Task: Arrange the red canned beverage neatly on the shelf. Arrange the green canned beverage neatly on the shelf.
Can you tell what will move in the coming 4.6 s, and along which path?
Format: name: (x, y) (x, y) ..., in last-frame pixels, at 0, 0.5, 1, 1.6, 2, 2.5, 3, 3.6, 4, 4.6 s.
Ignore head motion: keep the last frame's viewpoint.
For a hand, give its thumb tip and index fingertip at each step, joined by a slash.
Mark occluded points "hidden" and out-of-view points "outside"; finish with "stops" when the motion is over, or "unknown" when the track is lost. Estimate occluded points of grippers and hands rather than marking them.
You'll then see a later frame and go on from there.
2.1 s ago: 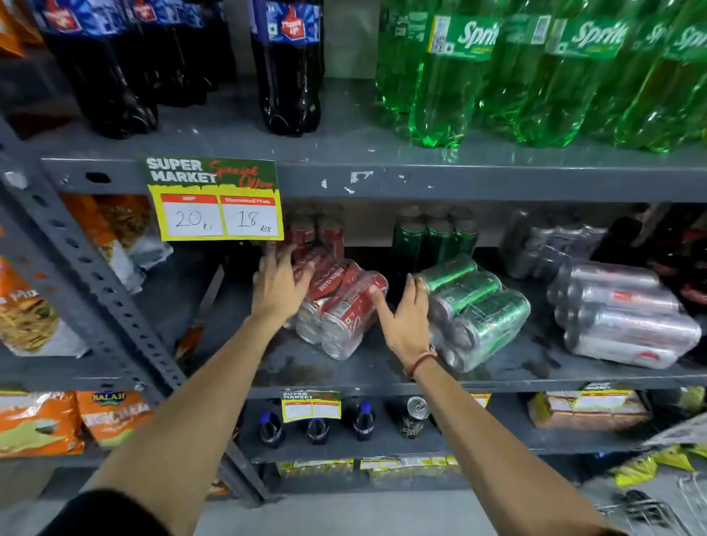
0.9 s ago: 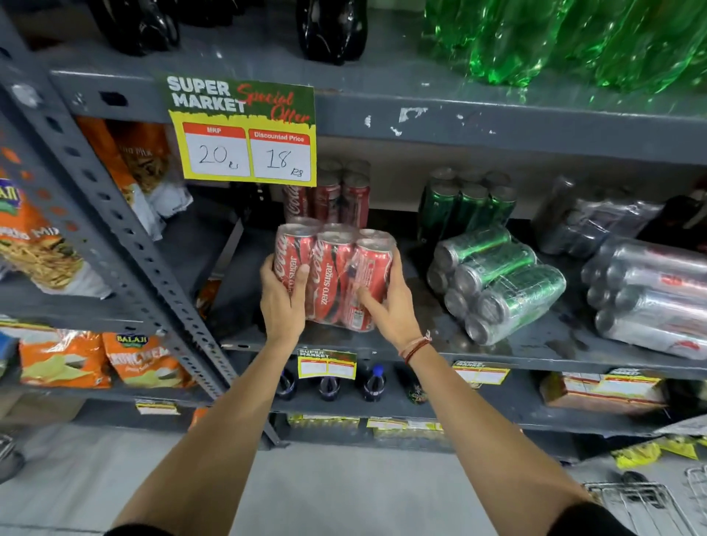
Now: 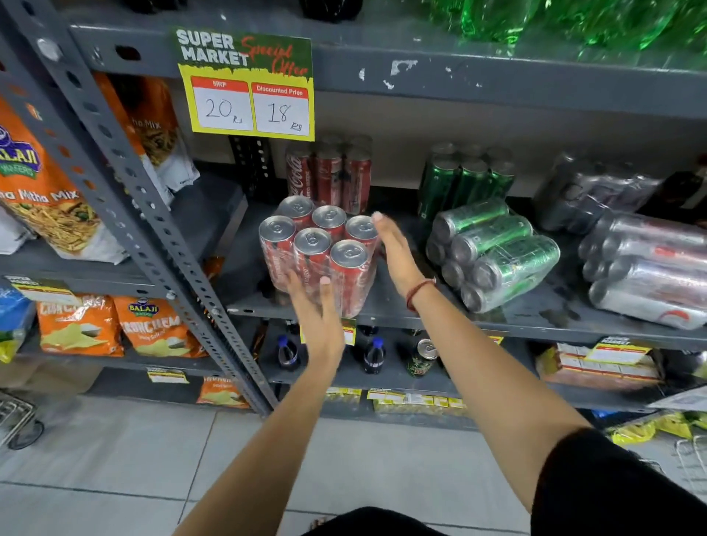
red Coca-Cola can six-pack: (320, 254) (343, 236) (341, 235) (320, 232) stops
green can six-pack: (492, 254) (492, 254) (492, 254) (492, 254) (492, 254) (489, 258) (507, 240) (501, 237) (490, 242) (497, 240)
left hand: (328, 273)/(291, 264) (310, 218)/(341, 231) (360, 248)/(314, 271) (283, 210)/(300, 219) (309, 199)/(280, 182) (501, 207)/(469, 194) (508, 186)/(461, 189) (441, 199)/(437, 209) (474, 271)/(460, 254) (455, 267)/(438, 259)
right hand: (369, 217)/(367, 217) (356, 244)/(369, 244) (353, 187)/(356, 187) (347, 223)/(370, 228) (435, 220)/(448, 218) (554, 256)/(534, 277) (539, 229)/(557, 236) (581, 230)/(578, 228) (539, 235)/(518, 239) (570, 219)/(560, 223)

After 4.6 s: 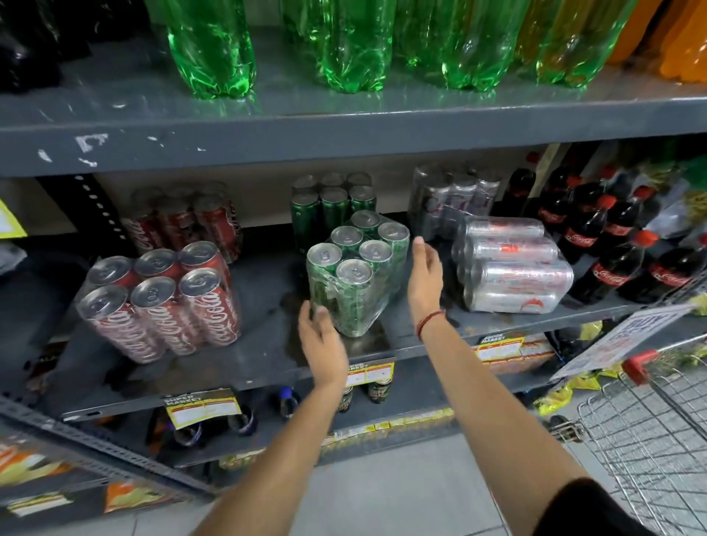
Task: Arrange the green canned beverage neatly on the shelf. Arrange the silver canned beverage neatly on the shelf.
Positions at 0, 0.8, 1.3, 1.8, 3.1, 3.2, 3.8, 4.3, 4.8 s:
silver Diet Coke can six-pack: (511, 264) (511, 264) (504, 266) (496, 272) (487, 253) (491, 252) (490, 251) (490, 250) (496, 266)
left hand: (319, 308)/(308, 301) (333, 306)/(309, 287) (485, 256)/(473, 233) (522, 224)/(493, 215) (498, 260)/(464, 258) (478, 254)/(470, 258) (537, 282)/(457, 267) (479, 288)/(446, 256) (487, 325)/(452, 282)
right hand: (415, 239)/(411, 243) (393, 265)/(404, 270) (562, 266)/(574, 273) (569, 267)/(549, 289) (536, 243)/(531, 239) (534, 246)/(536, 242) (530, 211)/(524, 219) (539, 250)/(539, 245) (521, 313)/(535, 275)

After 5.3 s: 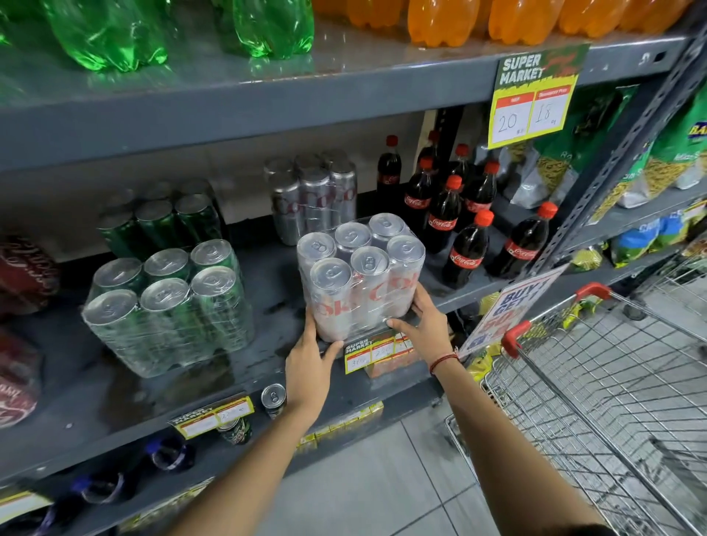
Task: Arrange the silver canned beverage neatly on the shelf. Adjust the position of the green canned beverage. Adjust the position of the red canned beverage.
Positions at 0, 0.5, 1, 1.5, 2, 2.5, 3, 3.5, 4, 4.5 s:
red Coca-Cola can six-pack: (15, 379) (15, 379) (15, 379) (15, 379) (15, 379) (15, 379) (15, 379) outside outside outside
green can six-pack: (169, 307) (169, 307) (169, 307) (181, 316) (184, 334) stops
left hand: (339, 339)/(305, 303) (337, 340)/(307, 304) (140, 369)/(93, 365) (172, 394)/(123, 353) (160, 404)/(118, 375) (157, 409)/(128, 378) outside outside outside outside
right hand: (387, 324)/(405, 280) (389, 326)/(405, 286) (231, 341)/(263, 313) (215, 361)/(248, 308) (235, 386)/(253, 331) (231, 388)/(259, 335) outside/(42, 394) outside/(23, 380) outside/(26, 404) outside/(32, 423)

